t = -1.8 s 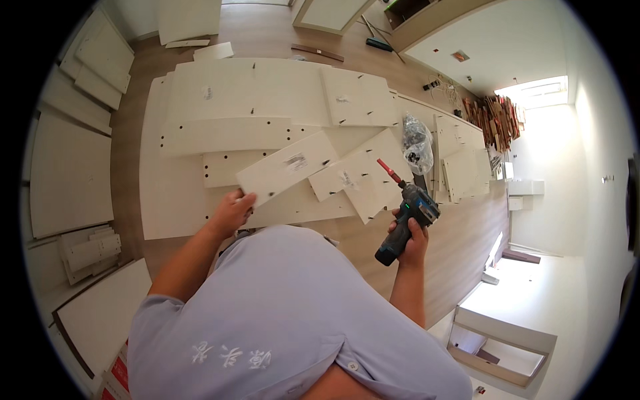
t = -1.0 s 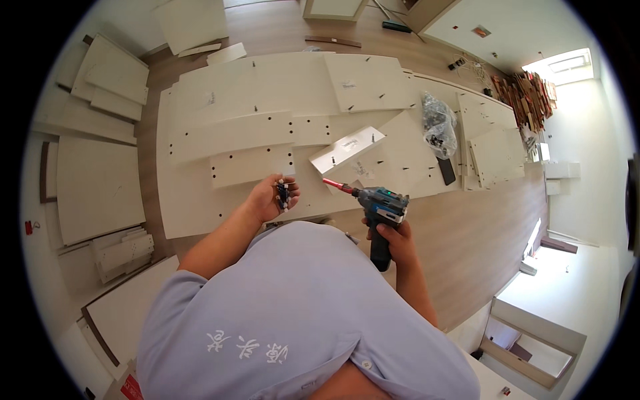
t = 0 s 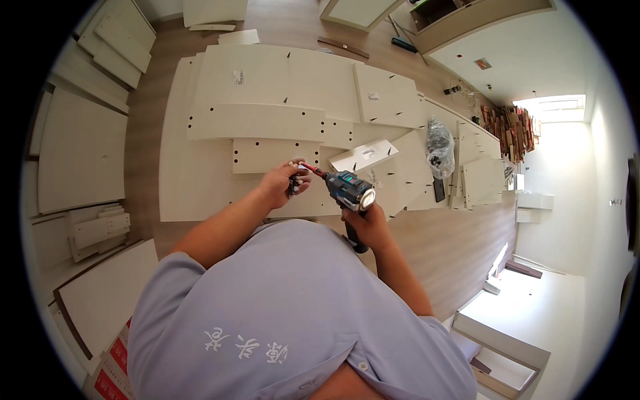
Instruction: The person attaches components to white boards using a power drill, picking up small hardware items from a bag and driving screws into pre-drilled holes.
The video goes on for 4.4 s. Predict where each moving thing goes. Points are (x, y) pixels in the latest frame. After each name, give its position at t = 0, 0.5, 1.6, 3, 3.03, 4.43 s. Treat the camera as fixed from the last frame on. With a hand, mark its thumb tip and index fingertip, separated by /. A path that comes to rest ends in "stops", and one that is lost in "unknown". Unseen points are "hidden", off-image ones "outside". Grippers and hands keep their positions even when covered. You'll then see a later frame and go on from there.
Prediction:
cordless drill with red bit: (349, 195) (352, 169) (353, 179) (348, 147) (350, 147) (352, 168)
handful of black connector screws: (294, 184) hidden (283, 169) hidden hidden (287, 166)
left hand: (293, 164)/(300, 164) (275, 146)/(279, 152) (283, 145)/(295, 150) (283, 140)/(285, 157) stops
right hand: (345, 211)/(346, 204) (349, 182)/(350, 177) (348, 195)/(346, 186) (344, 163)/(345, 158) (345, 162)/(345, 158) (350, 184)/(344, 171)

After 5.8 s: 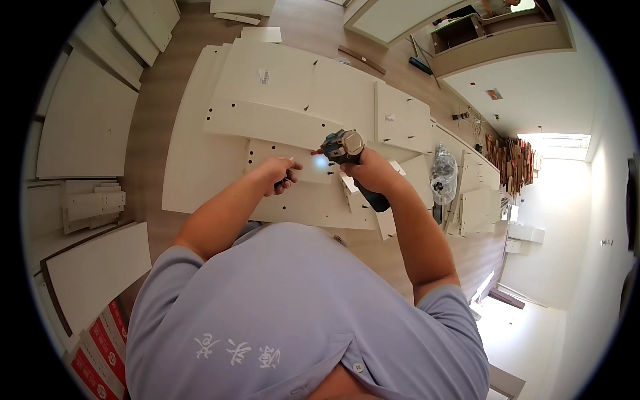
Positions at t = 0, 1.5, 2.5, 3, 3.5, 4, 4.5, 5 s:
cordless drill with red bit: (348, 154) (333, 157) (302, 137) (305, 139) (317, 179) (313, 177) (298, 149) (272, 139)
handful of black connector screws: (282, 182) hidden hidden hidden (232, 187) (246, 185) hidden hidden
left hand: (292, 160)/(300, 170) (262, 156)/(258, 145) (261, 164)/(247, 153) (258, 162)/(245, 153) (228, 168)/(236, 165) (245, 160)/(254, 163) (257, 163)/(244, 157) (263, 167)/(251, 147)
right hand: (343, 169)/(339, 158) (329, 168)/(327, 166) (301, 155)/(307, 149) (311, 157)/(314, 145) (318, 198)/(310, 187) (311, 196)/(307, 188) (296, 166)/(298, 161) (274, 159)/(279, 147)

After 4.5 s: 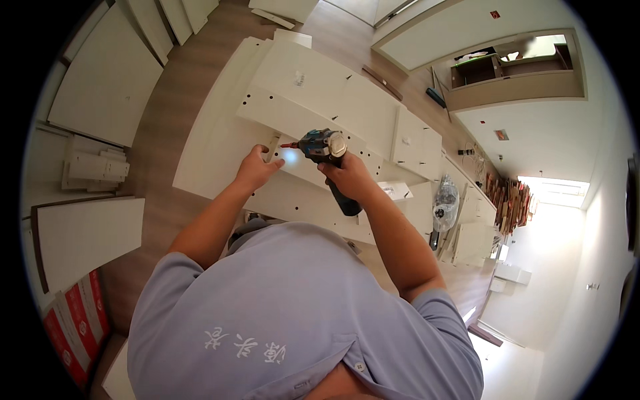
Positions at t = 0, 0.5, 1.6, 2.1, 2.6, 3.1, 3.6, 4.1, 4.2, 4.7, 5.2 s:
cordless drill with red bit: (326, 153) (305, 137) (335, 186) (333, 183) (316, 154) (302, 144) (365, 183) (415, 273) (410, 280) (403, 278) (392, 244)
small white pre-drilled board: (306, 167) (306, 167) (306, 167) (306, 167) (306, 167) (309, 178) (299, 177) (369, 120) (370, 117) (365, 119) (365, 119)
handful of black connector screws: hidden hidden (258, 179) (276, 186) hidden hidden hidden hidden hidden (319, 121) hidden
left hand: (279, 160)/(266, 152) (283, 165)/(275, 144) (257, 157)/(264, 159) (274, 154)/(284, 159) (288, 165)/(273, 146) (285, 163)/(272, 143) (264, 174)/(261, 172) (327, 109)/(318, 112) (338, 105)/(330, 107) (331, 97)/(335, 102) (279, 181)/(296, 151)
right hand: (322, 168)/(323, 165) (304, 157)/(309, 147) (332, 202)/(328, 195) (329, 198)/(329, 194) (314, 169)/(319, 161) (303, 161)/(309, 149) (367, 205)/(361, 191) (414, 279)/(410, 267) (409, 286)/(404, 275) (402, 285)/(397, 274) (390, 254)/(384, 243)

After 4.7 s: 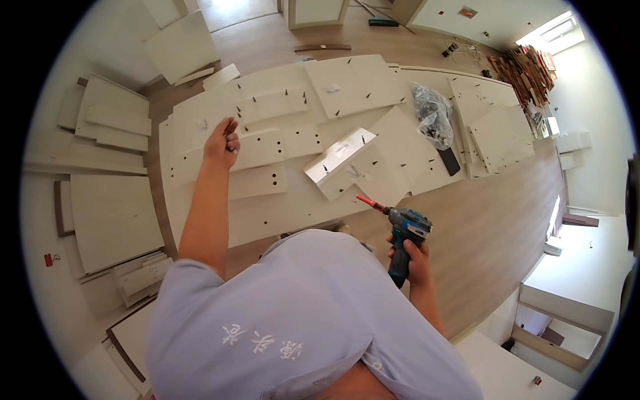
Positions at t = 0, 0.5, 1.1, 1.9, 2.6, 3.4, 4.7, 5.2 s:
cordless drill with red bit: (407, 232) (360, 204) (359, 219) (327, 219) (312, 222) (309, 219) (292, 205) (290, 202)
small white pre-drilled board: (253, 183) (251, 183) (253, 198) (253, 220) stops
handful of black connector screws: (230, 144) hidden hidden (256, 227) (263, 227) hidden hidden (257, 221)
left hand: (223, 120)/(230, 120) (245, 207)/(240, 176) (243, 214)/(242, 203) (250, 215)/(257, 213) (261, 213)/(265, 216) (276, 204)/(279, 204) (260, 210)/(264, 204) (258, 208)/(262, 201)
right hand: (406, 241)/(399, 230) (361, 218)/(353, 208) (357, 230)/(352, 221) (326, 234)/(323, 223) (316, 239)/(312, 229) (312, 232)/(312, 224) (297, 220)/(306, 208) (292, 216)/(292, 210)

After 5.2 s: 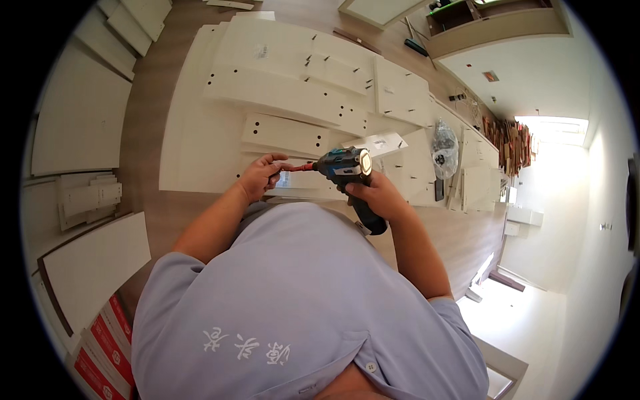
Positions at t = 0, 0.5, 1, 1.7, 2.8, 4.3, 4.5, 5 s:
cordless drill with red bit: (348, 173) (329, 173) (307, 160) (285, 154) (341, 180) (388, 211) (387, 210) (356, 187)
left hand: (279, 164)/(286, 159) (266, 157)/(276, 162) (245, 162)/(237, 165) (255, 177)/(245, 172) (273, 154)/(280, 154) (277, 174)/(284, 163) (285, 183)/(295, 159) (282, 193)/(291, 160)
right hand: (347, 188)/(343, 182) (334, 184)/(325, 179) (309, 175)/(306, 169) (290, 169)/(299, 155) (339, 199)/(336, 186) (381, 219)/(378, 207) (379, 219)/(377, 207) (350, 200)/(354, 194)

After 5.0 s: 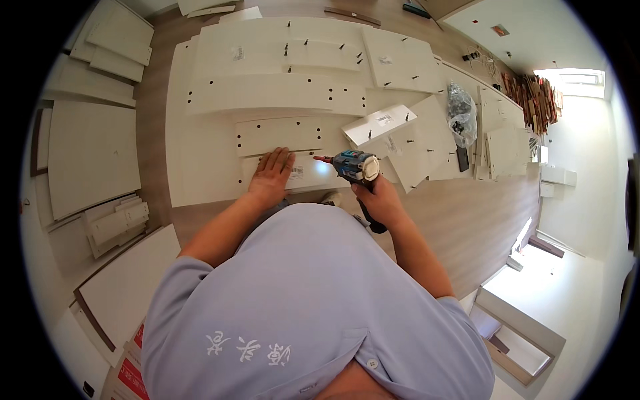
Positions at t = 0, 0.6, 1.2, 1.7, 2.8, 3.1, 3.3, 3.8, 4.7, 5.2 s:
cordless drill with red bit: (358, 173) (343, 161) (377, 170) (429, 145) (427, 134) (427, 134) (427, 134) (427, 134) (427, 134) (420, 129)
handful of black connector screws: hidden hidden hidden hidden hidden hidden hidden hidden (414, 163) (374, 163)
left hand: (289, 189)/(291, 154) (292, 189)/(293, 155) (285, 187)/(288, 152) (278, 188)/(274, 155) (299, 254)/(288, 247) (307, 251)/(296, 244) (309, 244)/(297, 236) (313, 238)/(304, 229) (402, 140)/(415, 146) (372, 149)/(378, 148)
right hand: (354, 188)/(359, 180) (345, 177)/(356, 167) (375, 194)/(380, 180) (425, 159)/(435, 144) (440, 111)/(444, 104) (435, 118)/(434, 110) (436, 114)/(434, 109) (446, 110)/(447, 106) (425, 173)/(423, 158) (421, 144)/(429, 125)

